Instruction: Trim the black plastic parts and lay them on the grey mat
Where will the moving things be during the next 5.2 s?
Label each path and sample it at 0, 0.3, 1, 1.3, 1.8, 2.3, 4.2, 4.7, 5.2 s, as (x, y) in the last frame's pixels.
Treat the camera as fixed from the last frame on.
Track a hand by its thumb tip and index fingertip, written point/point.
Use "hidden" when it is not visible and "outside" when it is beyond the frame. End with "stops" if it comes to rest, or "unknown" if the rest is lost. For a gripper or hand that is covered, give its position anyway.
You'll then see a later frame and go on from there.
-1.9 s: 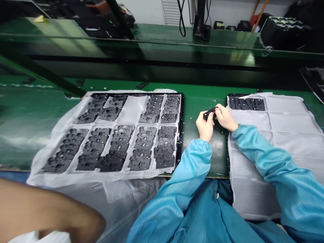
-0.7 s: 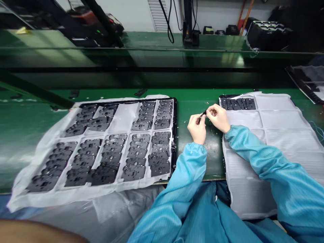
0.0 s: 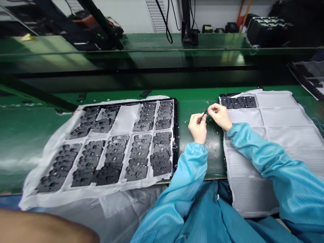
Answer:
black plastic part: (203, 115) (203, 114) (203, 114) (204, 115) (204, 114) (204, 115) hidden hidden (214, 120)

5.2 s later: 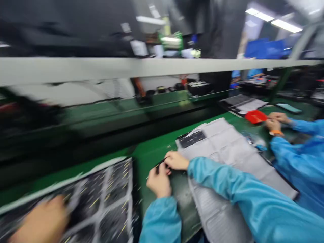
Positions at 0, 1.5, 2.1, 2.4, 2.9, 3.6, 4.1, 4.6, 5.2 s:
black plastic part: (161, 165) (157, 164) (156, 166) (155, 166) (154, 166) (155, 166) (156, 165) (158, 164) (161, 164)
right hand: (169, 154)/(168, 161) (159, 157)/(158, 158) (158, 160)/(159, 161) (161, 155)/(162, 157) (171, 146)/(175, 149) (156, 161)/(160, 161) (154, 164)/(157, 163) (155, 163)/(157, 162) (158, 164)/(159, 163)

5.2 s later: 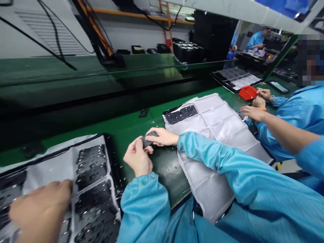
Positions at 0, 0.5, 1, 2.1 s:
black plastic part: (149, 139) (146, 139) (144, 140) (144, 144)
left hand: (141, 140)/(142, 138) (137, 141)/(139, 137) (136, 141)/(138, 138) (136, 144)/(139, 142)

